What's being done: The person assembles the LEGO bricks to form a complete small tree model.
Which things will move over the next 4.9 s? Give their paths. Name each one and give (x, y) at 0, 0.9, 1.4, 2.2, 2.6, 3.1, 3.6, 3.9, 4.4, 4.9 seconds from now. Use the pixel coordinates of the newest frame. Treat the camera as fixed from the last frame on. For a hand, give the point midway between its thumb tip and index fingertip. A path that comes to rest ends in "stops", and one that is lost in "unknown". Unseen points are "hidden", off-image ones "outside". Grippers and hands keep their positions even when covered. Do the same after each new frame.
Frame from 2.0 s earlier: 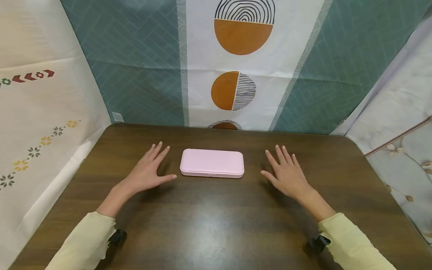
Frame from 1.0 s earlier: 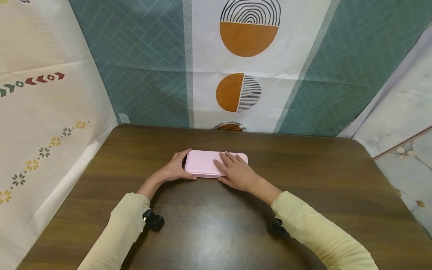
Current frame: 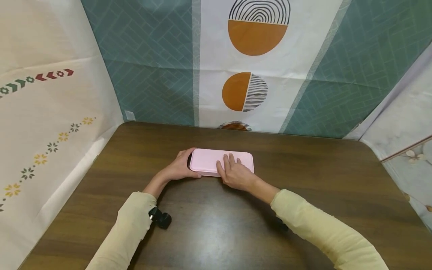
right hand: (219, 166) (245, 154) (250, 141) (250, 135) (247, 136) (251, 138) (243, 153) (233, 160) (228, 163) (226, 166)

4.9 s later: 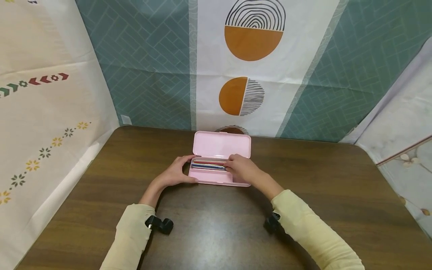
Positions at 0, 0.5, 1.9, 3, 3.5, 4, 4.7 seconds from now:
dark blue pencil: hidden (218, 168) (248, 148) (261, 162) (261, 163) (265, 168) (265, 168)
right hand: (223, 170) (223, 168) (252, 154) (261, 166) (263, 163) (250, 158) (227, 164)

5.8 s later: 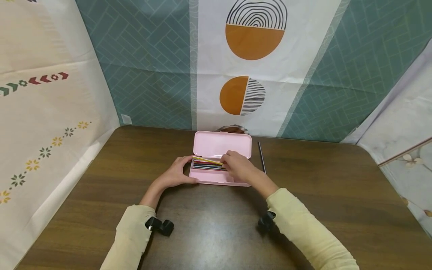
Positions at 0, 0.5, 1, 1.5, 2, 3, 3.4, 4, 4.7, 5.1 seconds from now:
yellow pencil: (217, 162) (233, 146) (260, 148) (273, 160) (270, 164) stops
red pencil: hidden hidden hidden hidden hidden hidden hidden hidden (218, 164) (224, 156)
right hand: (220, 165) (232, 150) (259, 148) (270, 160) (267, 164) (267, 156) (251, 156) (226, 163) (223, 168) (227, 160)

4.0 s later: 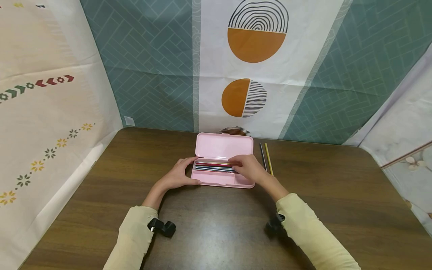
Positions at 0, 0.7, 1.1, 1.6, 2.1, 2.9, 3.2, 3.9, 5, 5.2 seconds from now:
red pencil: hidden (220, 166) (226, 157) (240, 151) (261, 151) (277, 165) (278, 166) (277, 166) (275, 162) (275, 162)
right hand: (228, 165) (225, 169) (228, 161) (241, 155) (260, 154) (276, 166) (277, 168) (276, 166) (239, 161) (229, 166)

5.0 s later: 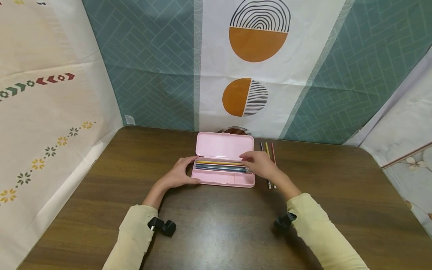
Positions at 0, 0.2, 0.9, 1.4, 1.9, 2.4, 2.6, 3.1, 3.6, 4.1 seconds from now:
red pencil: hidden hidden hidden (221, 165) (237, 156) (256, 151) (268, 151) (284, 162) (283, 165) (282, 165)
right hand: (239, 161) (230, 165) (226, 172) (226, 169) (236, 159) (254, 152) (266, 151) (283, 161) stops

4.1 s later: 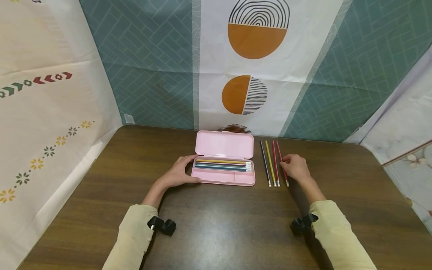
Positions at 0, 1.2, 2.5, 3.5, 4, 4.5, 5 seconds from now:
right hand: (281, 162) (247, 160) (226, 167) (224, 170) stops

